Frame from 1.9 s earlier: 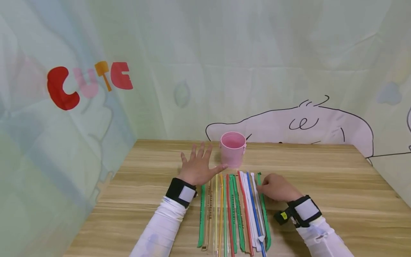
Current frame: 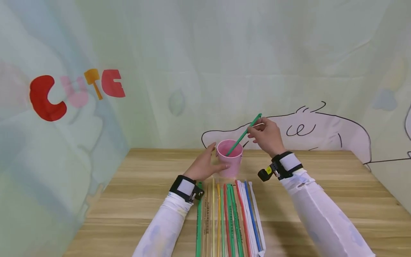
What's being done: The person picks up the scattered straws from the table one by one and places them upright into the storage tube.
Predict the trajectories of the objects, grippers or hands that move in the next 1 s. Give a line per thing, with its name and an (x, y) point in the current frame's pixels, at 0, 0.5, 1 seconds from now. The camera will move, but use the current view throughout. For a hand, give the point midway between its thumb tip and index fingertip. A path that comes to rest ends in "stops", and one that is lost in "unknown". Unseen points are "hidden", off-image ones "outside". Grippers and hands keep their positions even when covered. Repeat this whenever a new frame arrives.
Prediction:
green wrapped straw: (243, 136) (239, 144) (242, 145)
right hand: (241, 127) (236, 139) (241, 138)

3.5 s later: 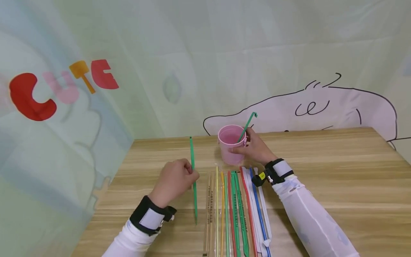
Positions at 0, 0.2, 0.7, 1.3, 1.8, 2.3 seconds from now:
green wrapped straw: (194, 179) (190, 157) (189, 115) (215, 122) (218, 132) (218, 132)
left hand: (186, 174) (183, 156) (185, 117) (206, 120) (208, 130) (219, 135)

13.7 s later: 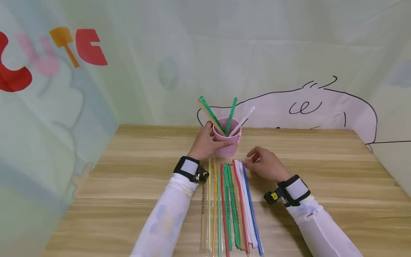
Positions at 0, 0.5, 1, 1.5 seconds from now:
blue straw: (252, 208) (256, 207) (266, 196) (284, 147)
right hand: (236, 160) (241, 183) (252, 174) (279, 134)

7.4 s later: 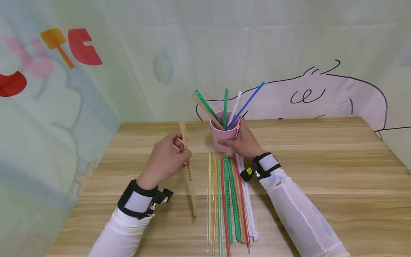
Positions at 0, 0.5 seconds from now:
brown printed paper-wrapped straw: (188, 169) (179, 111)
left hand: (180, 145) (163, 102)

